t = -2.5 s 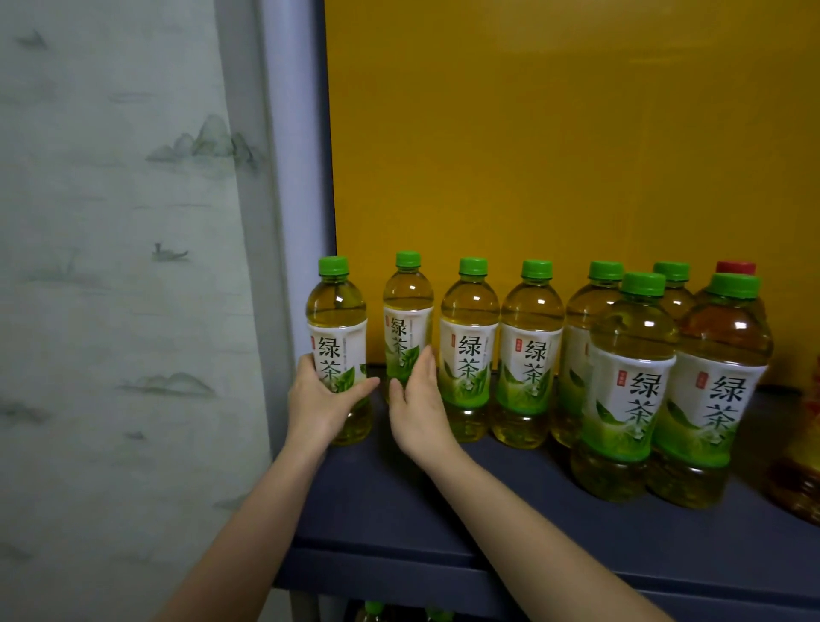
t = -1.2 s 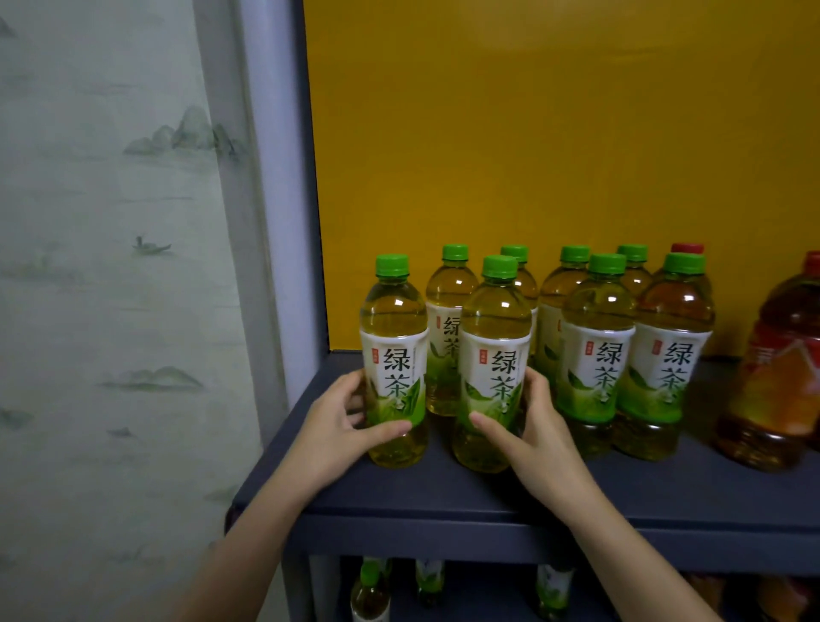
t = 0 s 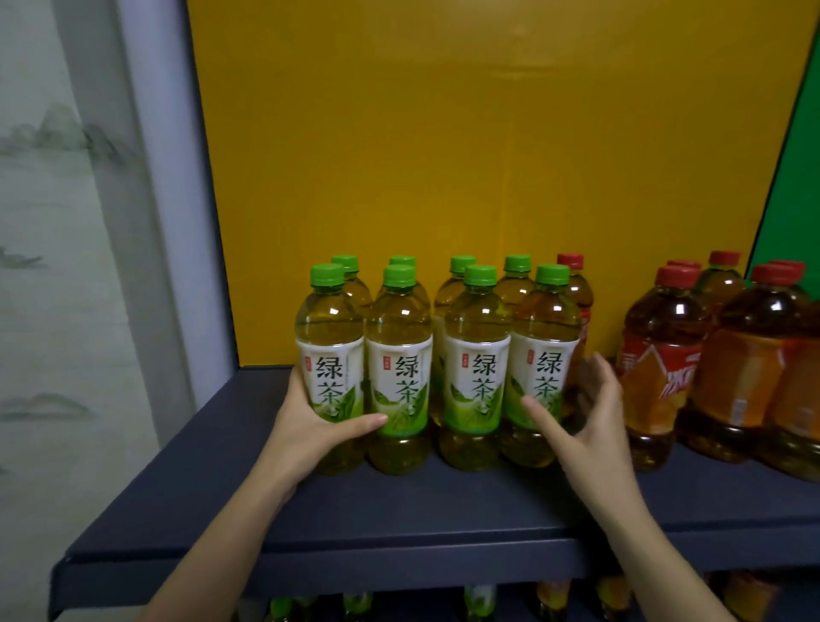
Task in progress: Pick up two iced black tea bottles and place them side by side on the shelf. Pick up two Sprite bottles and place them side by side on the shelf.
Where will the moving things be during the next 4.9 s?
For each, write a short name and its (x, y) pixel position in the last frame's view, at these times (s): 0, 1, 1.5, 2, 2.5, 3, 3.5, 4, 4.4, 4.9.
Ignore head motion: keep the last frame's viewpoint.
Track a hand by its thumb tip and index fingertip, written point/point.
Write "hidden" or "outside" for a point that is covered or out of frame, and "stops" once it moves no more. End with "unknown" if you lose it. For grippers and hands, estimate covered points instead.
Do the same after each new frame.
green tea bottle: (331, 365) (372, 377) stops
iced black tea bottle: (575, 318) (575, 318) (575, 318) (558, 331) (567, 331) (569, 333) (574, 299) stops
iced black tea bottle: (660, 365) (660, 365) (620, 360) (622, 346) (620, 334) (622, 336) (619, 309) stops
iced black tea bottle: (750, 363) (750, 363) (750, 363) (750, 363) (750, 363) (750, 363) (748, 364) (733, 364) (659, 371) (619, 363)
iced black tea bottle: (802, 391) (802, 391) (802, 391) (802, 391) (802, 391) (802, 391) (802, 391) (813, 376) (731, 374) (670, 363)
left hand: (389, 428)/(336, 353) (603, 455)/(604, 422) (594, 357)/(565, 347) (582, 371)/(530, 347) (589, 372)/(546, 350) (589, 373)/(543, 344) (781, 416)/(707, 353) (765, 407)/(698, 355) (687, 420)/(634, 362) (649, 419)/(589, 364)
right hand: (522, 401)/(584, 343) (650, 402)/(689, 359) (620, 400)/(621, 351) (608, 381)/(636, 352) (603, 367)/(638, 336) (610, 367)/(641, 335) outside outside/(819, 377) (731, 420)/(745, 375) (679, 405)/(693, 362)

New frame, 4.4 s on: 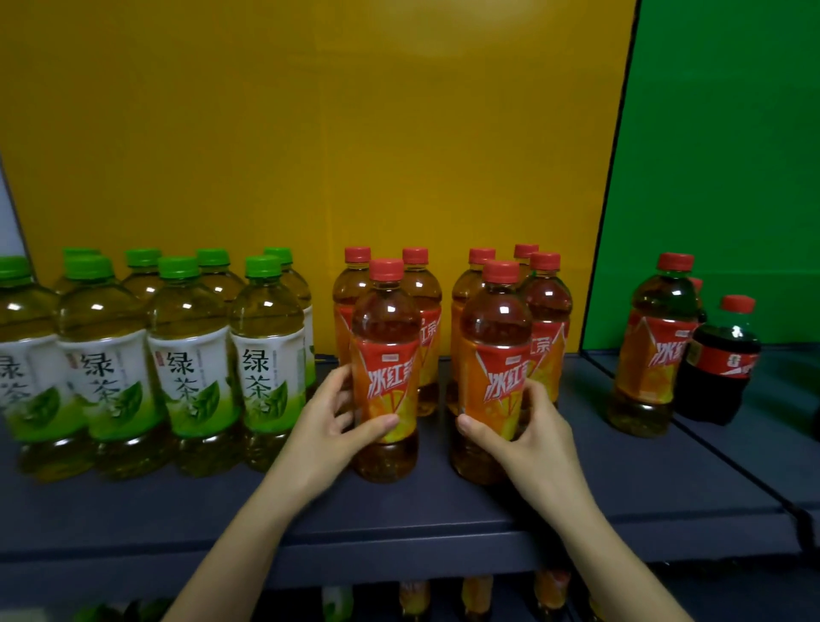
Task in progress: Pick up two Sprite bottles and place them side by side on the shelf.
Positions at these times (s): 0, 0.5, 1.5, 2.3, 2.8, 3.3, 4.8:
iced black tea bottle: (386, 369) (363, 361) (355, 359) stops
iced black tea bottle: (493, 372) (436, 360) (418, 358) stops
iced black tea bottle: (470, 310) (470, 310) (470, 310) (484, 331) (484, 331) (486, 330) (506, 324)
iced black tea bottle: (545, 336) (545, 336) (545, 336) (553, 340) (543, 333) (538, 333) (528, 299)
iced black tea bottle: (525, 267) (525, 267) (525, 267) (525, 267) (525, 267) (525, 267) (565, 261)
left hand: (399, 421)/(379, 359) (389, 420)/(341, 362) (476, 421)/(475, 394) (497, 357)/(446, 325) (493, 356)/(443, 326) (491, 361)/(443, 331) (507, 397)/(479, 350)
right hand: (455, 420)/(501, 372) (416, 404)/(455, 359) (582, 372)/(580, 348) (520, 375)/(538, 326) (525, 361)/(537, 324) (515, 368)/(538, 328) (541, 279)/(575, 252)

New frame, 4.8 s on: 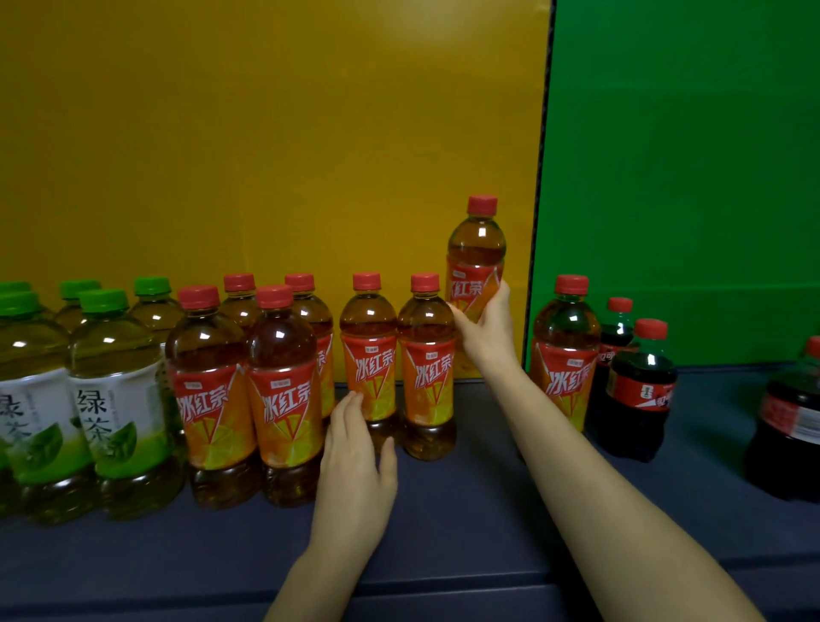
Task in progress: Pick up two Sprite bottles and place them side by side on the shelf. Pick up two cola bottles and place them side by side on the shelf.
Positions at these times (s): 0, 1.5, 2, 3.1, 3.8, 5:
iced black tea bottle: (475, 282) (415, 407) (372, 398) (366, 389) stops
iced black tea bottle: (565, 365) (542, 380) (444, 397) (434, 387) stops
small cola bottle: (612, 346) (612, 346) (612, 346) (612, 346) (612, 346) (608, 371)
small cola bottle: (639, 390) (639, 390) (639, 390) (639, 390) (644, 389) (684, 379)
left hand: (391, 434)/(364, 382) (462, 451)/(405, 388) (411, 453)/(351, 386) (380, 470)/(358, 423) (606, 408)/(605, 406) (627, 404)/(586, 369)
right hand: (445, 303)/(487, 272) (529, 442)/(537, 355) (424, 440)/(445, 369) (465, 440)/(477, 392) (635, 429)/(658, 370) (663, 405)/(680, 362)

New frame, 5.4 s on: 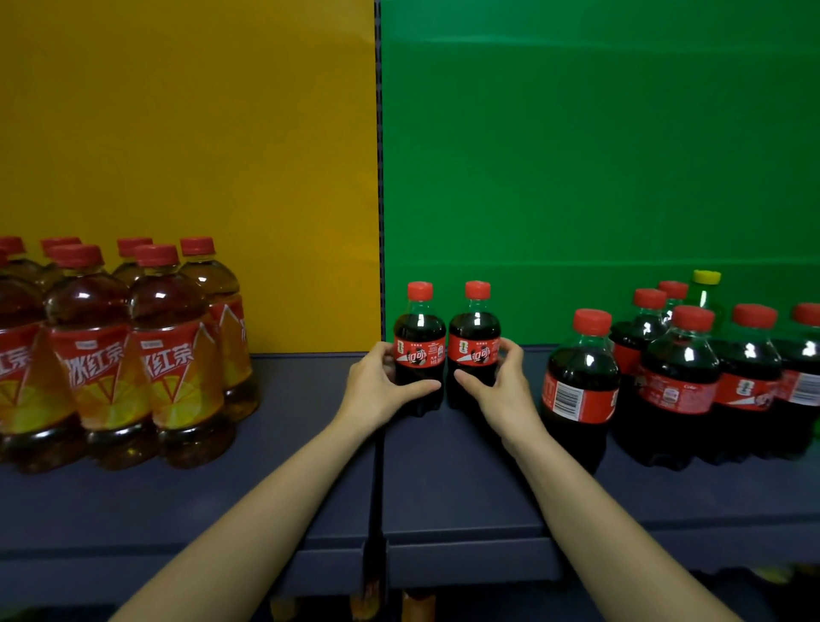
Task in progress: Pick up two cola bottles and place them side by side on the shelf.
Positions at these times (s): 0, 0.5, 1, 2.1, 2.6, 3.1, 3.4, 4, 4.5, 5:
small cola bottle: (419, 349) (423, 345) (429, 325) stops
small cola bottle: (474, 348) (476, 344) (474, 330) stops
small cola bottle: (580, 391) (580, 391) (580, 391) (541, 388) (472, 384) (432, 380) (429, 380) (425, 371) stops
small cola bottle: (675, 387) (675, 387) (675, 387) (629, 389) (550, 391) (516, 386) (506, 384) (484, 369) stops
left hand: (440, 382)/(406, 350) (443, 378)/(408, 345) (491, 407)/(477, 347) (595, 433)/(541, 381) (513, 431)/(476, 371) (466, 426)/(434, 371) (460, 423)/(428, 371) (449, 408)/(417, 362) (465, 390)/(437, 357) (661, 402)/(619, 350)
right hand: (453, 371)/(488, 337) (461, 368)/(493, 333) (565, 432)/(555, 380) (628, 438)/(652, 367) (542, 448)/(533, 383) (493, 435)/(511, 379) (492, 431)/(501, 375) (461, 407)/(490, 364) (531, 407)/(549, 367) (769, 418)/(793, 366)

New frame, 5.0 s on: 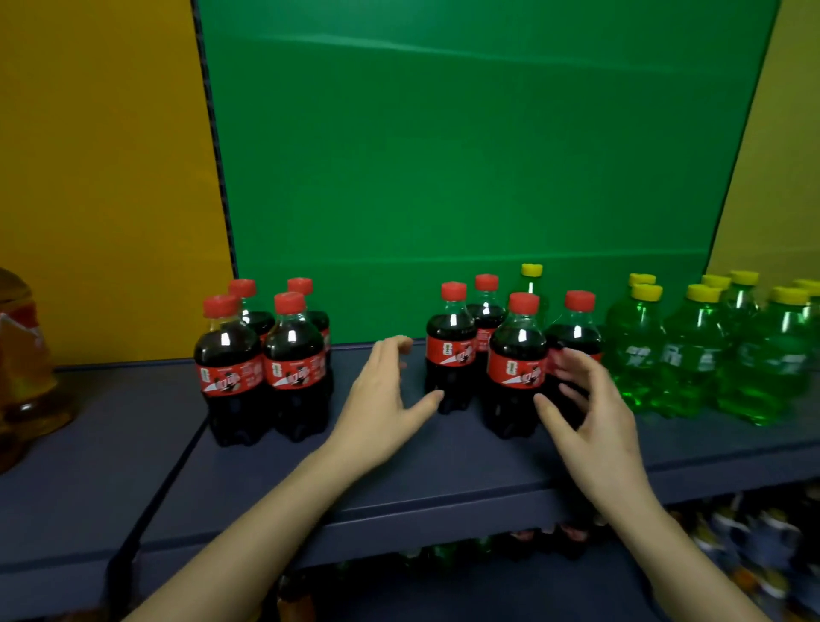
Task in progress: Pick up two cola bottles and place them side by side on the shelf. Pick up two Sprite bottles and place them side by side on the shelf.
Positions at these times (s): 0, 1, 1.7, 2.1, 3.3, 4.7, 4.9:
small cola bottle: (451, 348) (377, 346) (364, 337) (363, 337) (358, 317) stops
small cola bottle: (486, 327) (486, 327) (486, 327) (486, 327) (482, 334) (380, 365) (374, 365)
small cola bottle: (516, 365) (454, 343) (412, 336) (411, 333) (407, 320) stops
small cola bottle: (574, 353) (574, 353) (574, 353) (574, 353) (578, 359) (435, 358) (427, 359)
left hand: (445, 388)/(418, 341) (405, 374)/(363, 340) (383, 361)/(350, 342) (384, 364)/(346, 340) (502, 366)/(474, 335) (410, 387)/(363, 366) (405, 385)/(358, 359)
right hand: (534, 396)/(553, 348) (433, 383)/(467, 323) (396, 367)/(423, 324) (395, 366)/(423, 321) (560, 395)/(585, 342) (419, 401)/(434, 353) (412, 401)/(427, 353)

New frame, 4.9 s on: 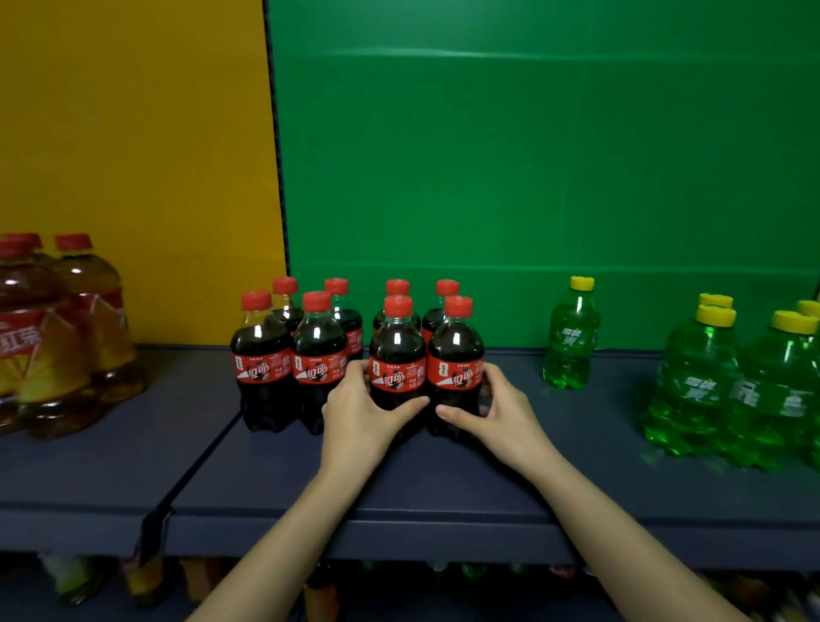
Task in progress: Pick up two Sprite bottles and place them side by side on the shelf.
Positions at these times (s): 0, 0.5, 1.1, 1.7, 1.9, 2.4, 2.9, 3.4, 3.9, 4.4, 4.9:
green Sprite bottle: (573, 333) (573, 333) (573, 333) (573, 333) (573, 334) (569, 342) (563, 345) (569, 341) (638, 331) stops
green Sprite bottle: (694, 381) (694, 381) (694, 381) (694, 381) (698, 379) (657, 370) (626, 347) (628, 342) (701, 333) stops
green Sprite bottle: (709, 309) (709, 309) (709, 309) (709, 309) (709, 309) (709, 309) (709, 309) (709, 309) (709, 309) (702, 361) (685, 368)
left hand: (427, 392)/(384, 361) (417, 397)/(373, 367) (453, 434)/(437, 426) (594, 373)/(550, 341) (595, 367)/(548, 335) (587, 374)/(546, 341) (569, 377)/(534, 345) (572, 377)/(531, 345) (607, 368)/(596, 327) (710, 401)/(659, 344) (709, 404)/(664, 362)
right hand: (434, 409)/(457, 362) (445, 408)/(465, 366) (607, 419)/(617, 391) (684, 416)/(738, 357) (683, 408)/(744, 347) (624, 396)/(668, 350) (582, 369)/(624, 339) (584, 373)/(622, 336) (641, 402)/(652, 349) (779, 435)/(819, 382) (744, 426)/(798, 377)

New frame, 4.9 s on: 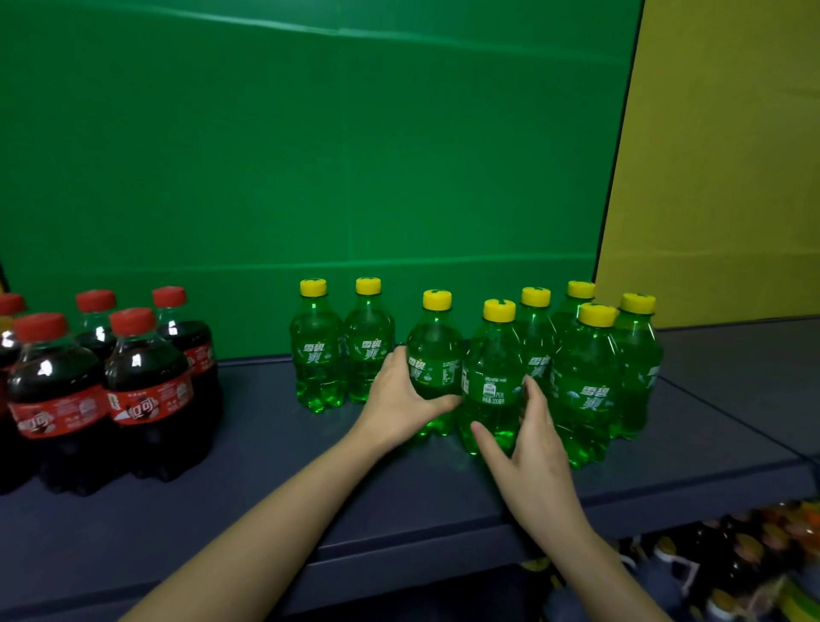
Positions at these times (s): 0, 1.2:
green Sprite bottle: (434, 363) (307, 380)
green Sprite bottle: (493, 378) (375, 368)
left hand: (458, 397)/(428, 357) (348, 405)/(300, 370)
right hand: (469, 421)/(520, 363) (349, 411)/(390, 360)

